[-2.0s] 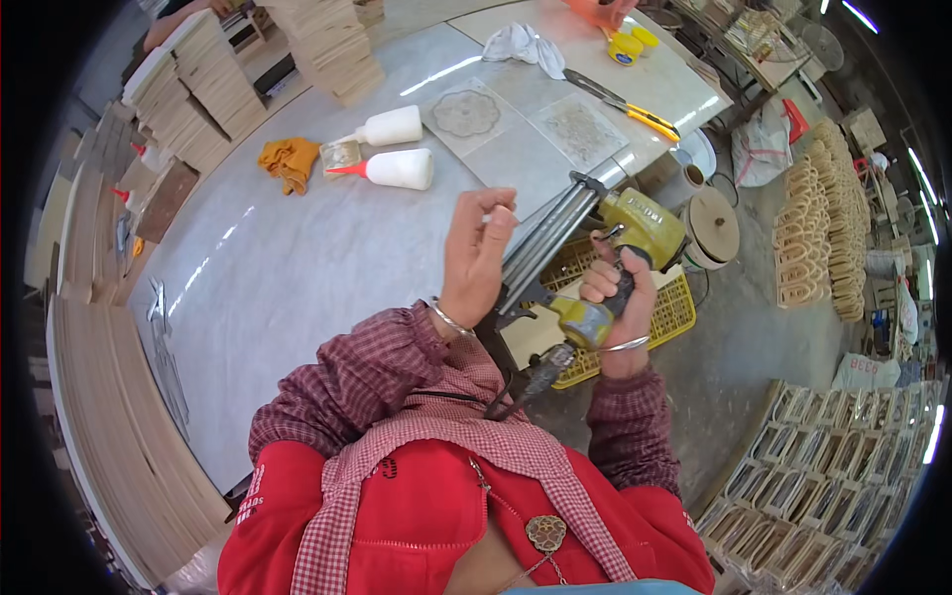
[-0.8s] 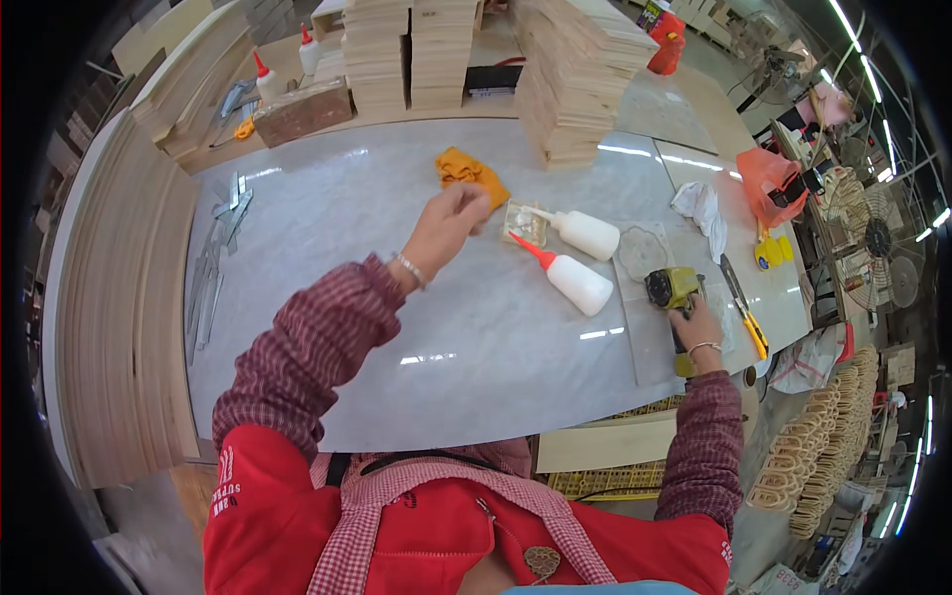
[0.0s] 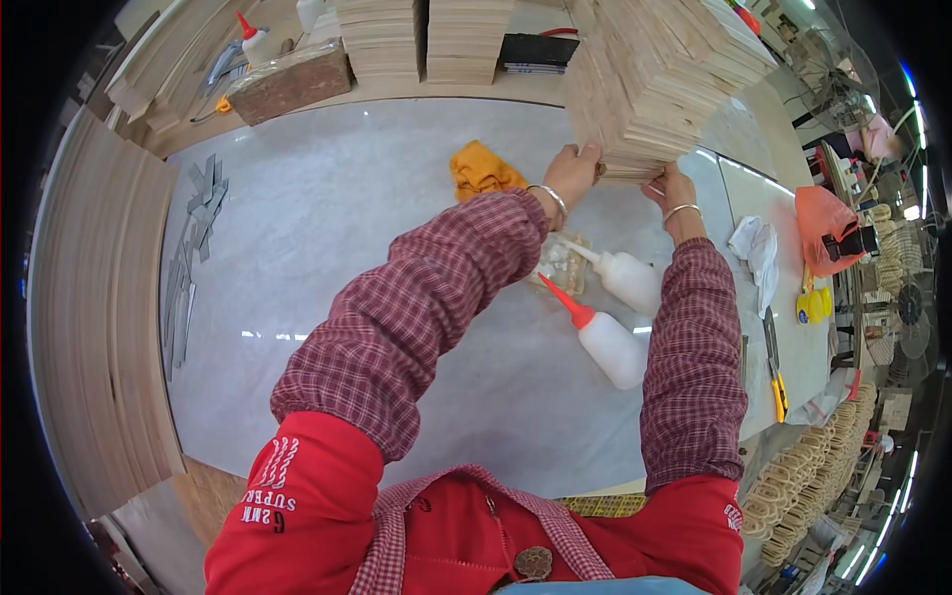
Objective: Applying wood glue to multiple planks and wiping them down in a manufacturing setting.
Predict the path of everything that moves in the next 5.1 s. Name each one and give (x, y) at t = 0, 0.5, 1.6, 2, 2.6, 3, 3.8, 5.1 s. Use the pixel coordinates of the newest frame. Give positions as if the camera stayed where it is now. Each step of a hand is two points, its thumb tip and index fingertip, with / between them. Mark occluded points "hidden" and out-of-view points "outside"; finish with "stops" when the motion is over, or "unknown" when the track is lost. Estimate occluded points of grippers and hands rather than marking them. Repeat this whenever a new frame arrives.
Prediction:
bundle of short wooden planks: (699, 27) (699, 27) (691, 9) (702, 11) (505, 333) (316, 461) (354, 438) (370, 427)
tall stack of short wooden planks: (643, 97) (634, 101) (626, 119) stops
left hand: (582, 142)/(584, 156) (576, 134)/(585, 157) outside/(636, 11) outside (440, 411)/(382, 313) (335, 470)/(262, 386) (351, 465)/(282, 376) (337, 476)/(299, 385)
right hand: (663, 157)/(648, 165) (649, 163)/(635, 169) (739, 32)/(712, 45) (749, 40)/(724, 45) (563, 362)/(575, 278) (403, 466)/(348, 401) (497, 431)/(461, 370) (634, 297)/(656, 262)

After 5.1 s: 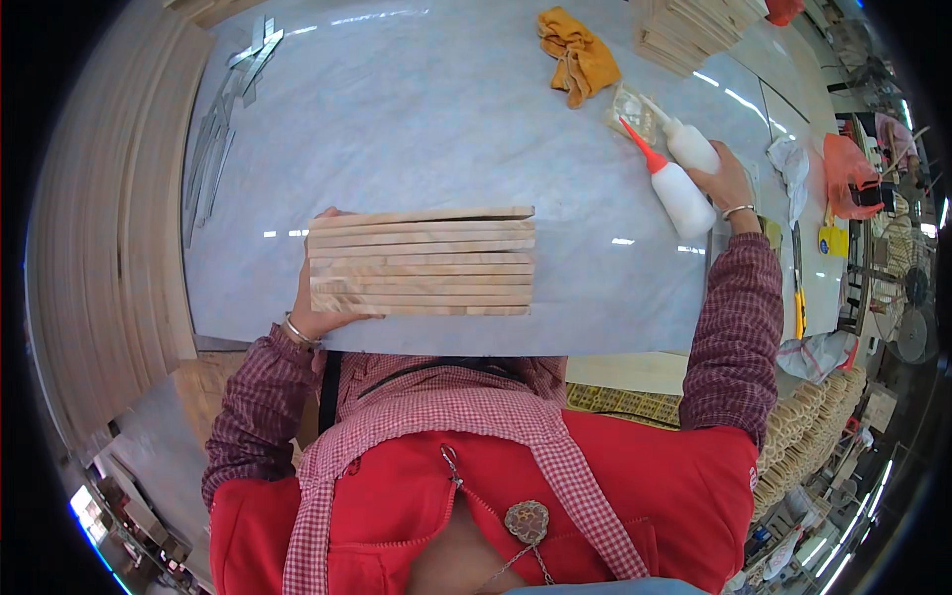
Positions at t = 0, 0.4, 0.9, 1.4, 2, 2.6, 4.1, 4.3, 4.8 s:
bundle of short wooden planks: (422, 263) (435, 241) (437, 241) (432, 243) (420, 253) (417, 248) (427, 247) stops
glue bottle with white nozzle: (692, 149) (666, 206) (604, 303) (565, 326) (396, 235) (500, 249) (593, 271) (633, 282) (554, 257)
left hand: (380, 322)/(344, 219) (386, 306)/(342, 206) (394, 298)/(350, 199) (396, 293)/(346, 199) (402, 300)/(350, 203) (406, 295)/(351, 197) (400, 299)/(354, 194) (398, 297)/(348, 197) (400, 300)/(355, 195)
right hand: (688, 171)/(707, 148) (656, 254)/(672, 192) (622, 325)/(611, 270) (584, 368)/(568, 278) (407, 253)/(395, 116) (525, 225)/(541, 196) (617, 256)/(631, 220) (661, 271)/(670, 237) (582, 257)/(588, 218)

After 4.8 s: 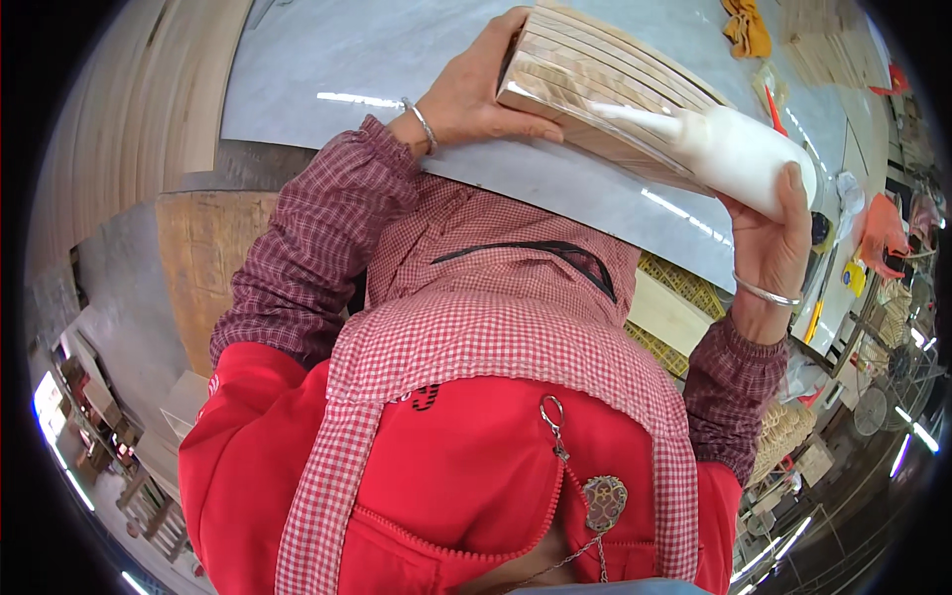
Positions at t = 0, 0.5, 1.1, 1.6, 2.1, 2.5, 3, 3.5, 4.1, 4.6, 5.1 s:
bundle of short wooden planks: (617, 97) (611, 91) (611, 96) (609, 100) (622, 98) (623, 109) (611, 100) stops
glue bottle with white nozzle: (747, 159) (719, 132) (757, 174) (788, 238) (779, 191) (737, 123) (761, 168) (785, 231) (749, 139) (741, 121) (776, 199)
left hand: (566, 136)/(536, 17) (565, 138)/(544, 20) (559, 132)/(532, 16) (543, 134)/(531, 18) (557, 140)/(542, 17) (565, 155)/(557, 13) (550, 140)/(536, 18) (537, 139)/(523, 28) (552, 150)/(542, 20) (553, 155)/(545, 18) (543, 144)/(529, 26)
right hand: (784, 169)/(766, 144) (757, 130)/(746, 111) (784, 176)/(779, 155) (813, 248)/(809, 227) (813, 206)/(800, 178) (772, 127)/(764, 97) (787, 171)/(784, 147) (806, 238)/(805, 220) (788, 146)/(776, 123) (769, 119)/(765, 97) (799, 202)/(796, 183)

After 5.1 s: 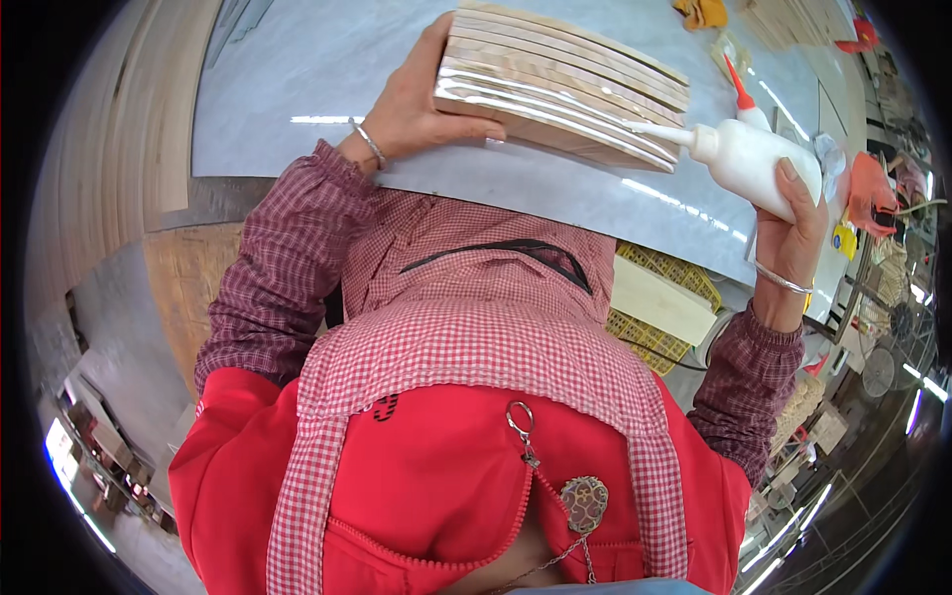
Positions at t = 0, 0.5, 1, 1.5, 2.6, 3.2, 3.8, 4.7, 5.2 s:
glue bottle with white nozzle: (760, 167) (780, 194) (697, 59) hidden (728, 86) (737, 100) (782, 187) (717, 65) (773, 160)
left hand: (500, 139)/(471, 16) (493, 140)/(468, 22) (511, 157)/(477, 6) unknown
right hand: (787, 167)/(780, 147) (806, 195)/(796, 180) (740, 47)/(717, 32) unknown

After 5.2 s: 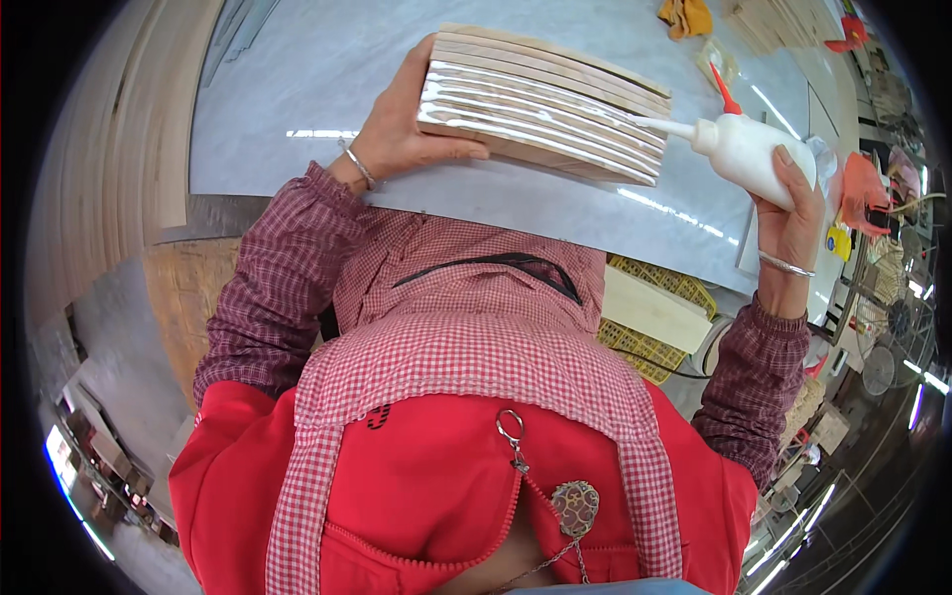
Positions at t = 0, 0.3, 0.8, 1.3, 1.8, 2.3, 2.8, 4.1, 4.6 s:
bundle of short wooden planks: (545, 103) (541, 104) (558, 110) (552, 111) (545, 112) (550, 108) (558, 117) (554, 115) (564, 120)
glue bottle with white nozzle: (759, 158) (772, 179) (693, 40) (723, 82) (769, 162) (766, 131) (679, 31) (742, 92) (697, 41)
right hand: (783, 155)/(776, 138) (796, 178)/(790, 165) (735, 25)/(709, 13) (751, 70)/(738, 51) (793, 160)/(788, 145) (798, 128)/(780, 113) (710, 6)/outside (775, 85)/(754, 69) (729, 27)/(716, 12)

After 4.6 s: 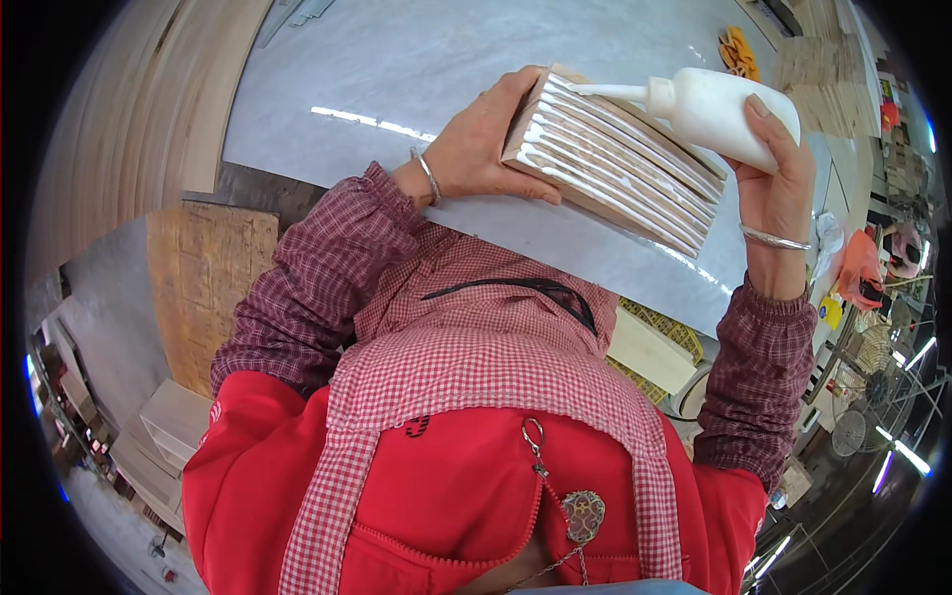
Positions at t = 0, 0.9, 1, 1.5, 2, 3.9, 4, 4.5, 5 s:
bundle of short wooden planks: (616, 159) (589, 155) (590, 154) (595, 155) (585, 152) (590, 158) (585, 159) (577, 152) (582, 162)
glue bottle with white nozzle: (730, 116) (773, 220) (775, 222) (754, 185) (773, 223) (761, 199) (764, 209) (756, 221) (691, 170)
left hand: (547, 203)/(555, 74) (526, 194)/(527, 81) (526, 193)/(525, 79) (530, 196)/(531, 80) (522, 191)/(520, 79) (524, 199)/(522, 81) (520, 199)/(516, 83) (514, 188)/(507, 80) (522, 199)/(516, 92)
right hand: (758, 111)/(747, 94) (792, 219)/(788, 208) (794, 222)/(787, 211) (775, 184)/(769, 171) (794, 223)/(788, 212) (780, 198)/(776, 187) (783, 210)/(778, 199) (779, 228)/(770, 216) (716, 186)/(696, 158)

